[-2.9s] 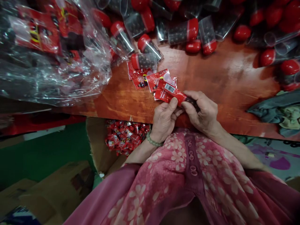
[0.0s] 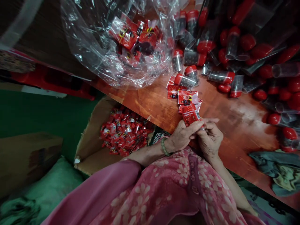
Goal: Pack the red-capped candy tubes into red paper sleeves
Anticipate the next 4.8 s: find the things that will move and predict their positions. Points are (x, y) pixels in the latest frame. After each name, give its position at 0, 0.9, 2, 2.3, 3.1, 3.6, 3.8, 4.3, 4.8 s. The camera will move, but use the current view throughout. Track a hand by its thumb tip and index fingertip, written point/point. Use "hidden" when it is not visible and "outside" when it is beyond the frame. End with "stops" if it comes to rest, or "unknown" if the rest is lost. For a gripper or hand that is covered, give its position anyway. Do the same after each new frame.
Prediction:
red printed sleeve: (190, 116) (191, 119) (182, 114) (185, 116) (197, 123) (177, 129) (132, 127) hidden hidden
red-capped candy tube: (194, 124) (192, 121) (182, 116) (186, 119) (196, 125) (177, 130) (132, 127) hidden hidden
left hand: (204, 121)/(208, 129) (206, 124)/(202, 127) (183, 105)/(193, 112) (187, 111)/(196, 115) (203, 131)/(200, 140) (183, 138)/(179, 144) (143, 134)/(146, 132) (171, 115)/(172, 103) (188, 106)/(192, 100)
right hand: (197, 130)/(199, 132) (196, 127)/(192, 126) (191, 131)/(197, 123) (188, 131)/(189, 123) (200, 125)/(201, 110) (182, 135)/(179, 121) (191, 121)/(189, 109) (189, 108)/(189, 99) (194, 106)/(191, 102)

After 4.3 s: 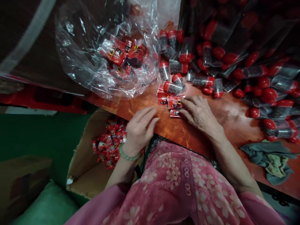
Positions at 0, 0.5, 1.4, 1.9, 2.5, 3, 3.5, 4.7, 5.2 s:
red printed sleeve: (176, 102) (180, 102) (181, 102) (218, 131) (229, 141) (220, 136) (213, 139) (198, 129) (194, 130)
red-capped candy tube: (203, 81) (203, 81) (203, 81) (203, 81) (203, 81) (203, 81) (203, 81) (206, 72) (227, 108)
left hand: (162, 119)/(163, 108) (178, 109)/(181, 104) (176, 110)/(179, 102) (214, 132)/(207, 134) (232, 138)/(220, 140) (222, 136)/(209, 140) (214, 135)/(201, 141) (196, 133)/(191, 134) (193, 134)/(188, 131)
right hand: (179, 111)/(179, 102) (183, 109)/(181, 106) (208, 113)/(205, 115) (223, 131)/(219, 125) (229, 137)/(219, 139) (219, 135)/(214, 133) (216, 135)/(211, 135) (199, 79)/(195, 81) (229, 112)/(240, 95)

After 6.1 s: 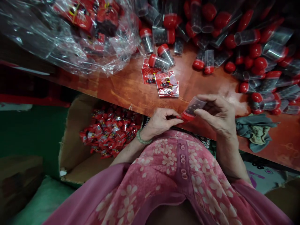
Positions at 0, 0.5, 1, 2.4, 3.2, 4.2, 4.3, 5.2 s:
red printed sleeve: (180, 117) (182, 117) (182, 120) (184, 123) (181, 121) (180, 124) (179, 124) (183, 123)
red-capped candy tube: (193, 108) (197, 101) (198, 110) (196, 109) (191, 109) stops
left hand: (183, 121)/(181, 121) (184, 119)/(180, 119) (186, 119)/(182, 121) (188, 121)/(185, 126) (192, 117)/(191, 121) (194, 115)/(186, 120) (193, 115)/(186, 120) (197, 116)/(190, 122)
right hand: (193, 112)/(196, 98) (199, 105)/(205, 95) (198, 111)/(205, 105) (196, 111)/(197, 102) (191, 108)/(194, 104) (191, 109)/(195, 106) (192, 111)/(196, 107) (193, 111)/(193, 104)

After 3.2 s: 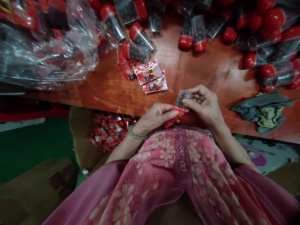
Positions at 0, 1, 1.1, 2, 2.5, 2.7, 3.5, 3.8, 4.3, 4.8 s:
red printed sleeve: (173, 118) (172, 122) (172, 122) (176, 119) (177, 119) (176, 119) (176, 114) (178, 114) (175, 119) (171, 123)
red-capped candy tube: (181, 103) (180, 105) (180, 105) (183, 105) (185, 105) (185, 105) (185, 101) (183, 103) (176, 112) (171, 122)
left hand: (183, 113)/(185, 115) (184, 111)/(180, 115) (184, 111)/(180, 115) (188, 111)/(184, 116) (191, 111)/(187, 115) (192, 112)/(186, 115) (190, 110)/(180, 111) (185, 107)/(189, 110) (182, 110)/(183, 111) (177, 115)/(179, 111)
right hand: (181, 103)/(186, 96) (180, 105)/(186, 98) (181, 107)/(188, 100) (185, 105)/(186, 96) (186, 105)/(187, 97) (186, 105)/(187, 98) (187, 103)/(190, 96) (183, 104)/(182, 97) (179, 107)/(176, 107) (173, 119)/(172, 113)

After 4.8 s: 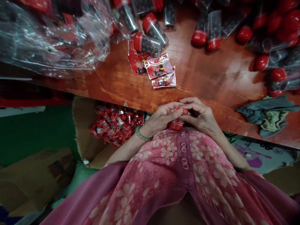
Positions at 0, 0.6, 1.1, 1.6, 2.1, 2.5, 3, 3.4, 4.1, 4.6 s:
red printed sleeve: (178, 120) (124, 128) hidden hidden hidden hidden hidden hidden hidden hidden
red-capped candy tube: (178, 119) (124, 129) hidden hidden hidden hidden hidden hidden hidden hidden
red printed sleeve: (158, 66) (158, 66) (158, 66) (158, 66) (158, 66) (160, 66) (154, 67) (155, 70) (168, 74) (169, 92)
red-capped candy tube: (147, 45) (147, 45) (147, 45) (147, 45) (147, 45) (147, 45) (147, 47) (147, 49) (214, 42) (197, 71)
red printed sleeve: (139, 64) (139, 64) (139, 64) (139, 64) (139, 64) (139, 64) (139, 64) (139, 64) (195, 58) (186, 82)
crumpled grey-green cloths: (269, 116) (269, 116) (264, 110) (275, 111) (265, 113) (278, 112) stops
left hand: (186, 113)/(187, 108) (129, 124)/(129, 116) (172, 117)/(170, 109) (261, 109)/(259, 110) (214, 89)/(208, 90) (161, 77)/(167, 67) (165, 77)/(166, 79) (161, 77)/(165, 79) (169, 77)/(168, 79) (166, 94)/(166, 95)
right hand: (180, 116)/(179, 110) (239, 107)/(239, 101) (263, 118)/(265, 112) (261, 119)/(264, 116) (260, 89)/(259, 86) (180, 42)/(177, 39) (154, 52)/(152, 43) (152, 52)/(149, 41) (211, 48)/(209, 37) (196, 76)/(198, 70)

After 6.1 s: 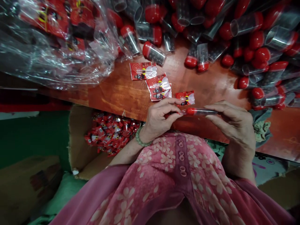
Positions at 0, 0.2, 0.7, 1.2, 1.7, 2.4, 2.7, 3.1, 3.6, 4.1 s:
red printed sleeve: (180, 112) (180, 115) (176, 114) (175, 116) (177, 119) (173, 114) (174, 113) (171, 116) (149, 128) hidden
red-capped candy tube: (202, 112) (198, 114) (194, 114) (191, 115) (189, 118) (184, 113) (181, 111) (174, 115) (151, 127) hidden
left hand: (180, 113)/(180, 114) (180, 114)/(181, 116) (180, 115)/(181, 116) (185, 121)/(182, 123) (186, 125)/(183, 123) (180, 119)/(177, 119) (183, 118)/(178, 118) (181, 121)/(177, 124) (156, 131)/(157, 126) (104, 131)/(96, 123)
right hand: (205, 118)/(201, 110) (203, 119)/(196, 114) (199, 117)/(193, 113) (194, 116)/(189, 113) (191, 119)/(187, 117) (185, 116)/(184, 101) (180, 117)/(181, 98) (180, 115)/(174, 102) (161, 127)/(148, 120) (193, 96)/(193, 96)

